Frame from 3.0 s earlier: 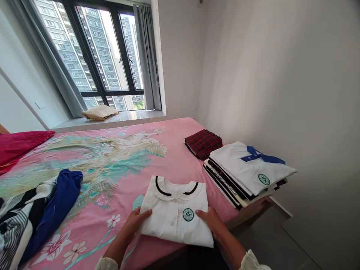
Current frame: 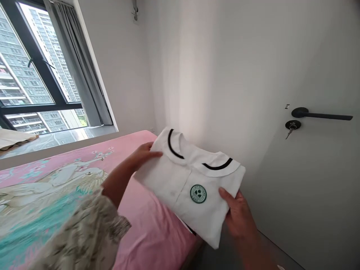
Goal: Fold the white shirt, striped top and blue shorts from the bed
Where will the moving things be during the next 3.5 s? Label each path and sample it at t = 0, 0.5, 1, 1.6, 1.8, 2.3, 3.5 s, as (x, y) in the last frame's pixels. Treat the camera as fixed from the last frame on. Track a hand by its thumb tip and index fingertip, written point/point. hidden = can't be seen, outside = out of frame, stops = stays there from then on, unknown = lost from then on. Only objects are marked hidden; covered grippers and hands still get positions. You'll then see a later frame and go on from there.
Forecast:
white shirt with black-trimmed collar: (190, 184) (194, 182) (198, 182) (199, 184) (198, 184) (198, 184) (196, 187)
left hand: (159, 149)/(158, 150) (168, 169)/(162, 173) (170, 169)/(166, 172) (165, 168)/(165, 163) (186, 171)/(183, 163) (201, 191)/(189, 172) (167, 167)/(167, 171)
right hand: (219, 186)/(221, 177) (213, 179)/(217, 175) (215, 183)/(220, 177) (228, 185)/(241, 179) (211, 171)/(211, 160) (187, 162)/(187, 155) (187, 149)/(190, 153)

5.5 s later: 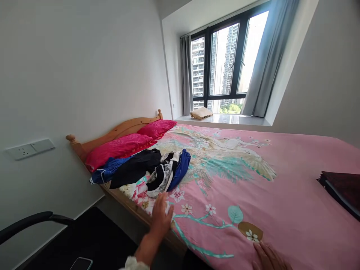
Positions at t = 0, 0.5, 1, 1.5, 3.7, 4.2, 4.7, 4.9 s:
black and white striped shorts: (162, 175) (171, 170) (254, 269) (248, 261) hidden hidden hidden hidden
left hand: (171, 206)/(168, 195) (171, 159)/(169, 162) outside outside/(252, 266) unknown

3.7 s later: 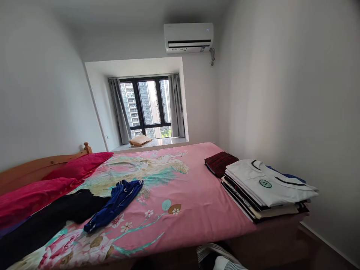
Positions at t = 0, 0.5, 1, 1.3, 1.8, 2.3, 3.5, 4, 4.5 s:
black and white striped shorts: hidden hidden (190, 252) (178, 255) (195, 251) outside (186, 249) (200, 259) (206, 264)

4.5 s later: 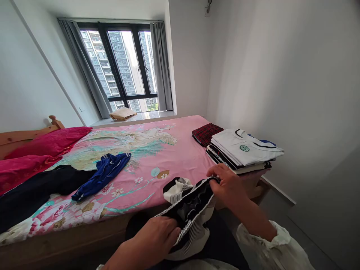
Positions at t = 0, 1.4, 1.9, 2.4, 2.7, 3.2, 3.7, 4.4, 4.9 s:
black and white striped shorts: (188, 214) (174, 205) (171, 208) (169, 211) (155, 140) (161, 179) (162, 178) (165, 185) (165, 187)
left hand: (178, 233)/(177, 240) (128, 196)/(139, 191) unknown
right hand: (215, 181)/(209, 178) (209, 147)/(200, 148) unknown

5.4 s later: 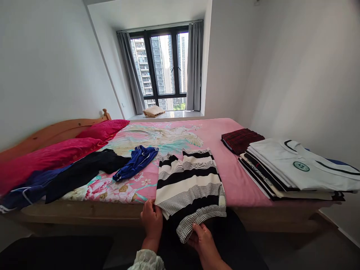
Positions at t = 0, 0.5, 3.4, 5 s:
black and white striped shorts: (190, 191) (189, 192) (182, 189) (218, 234)
left hand: (157, 205)/(157, 200) (156, 212)/(156, 200) (184, 242)/(188, 229) (153, 204)/(146, 206)
right hand: (193, 222)/(193, 224) (195, 222)/(196, 222) (193, 219)/(192, 218) (291, 188)/(277, 195)

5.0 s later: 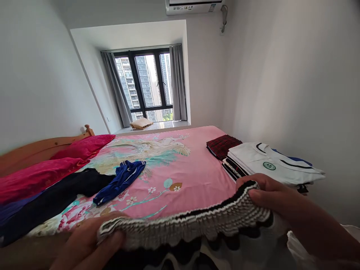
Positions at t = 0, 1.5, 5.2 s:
black and white striped shorts: (188, 244) (190, 259) (227, 208)
left hand: (124, 225)/(121, 227) outside/(193, 253) (179, 219)/(185, 214)
right hand: (239, 190)/(234, 198) outside/(189, 256) (257, 158)/(254, 133)

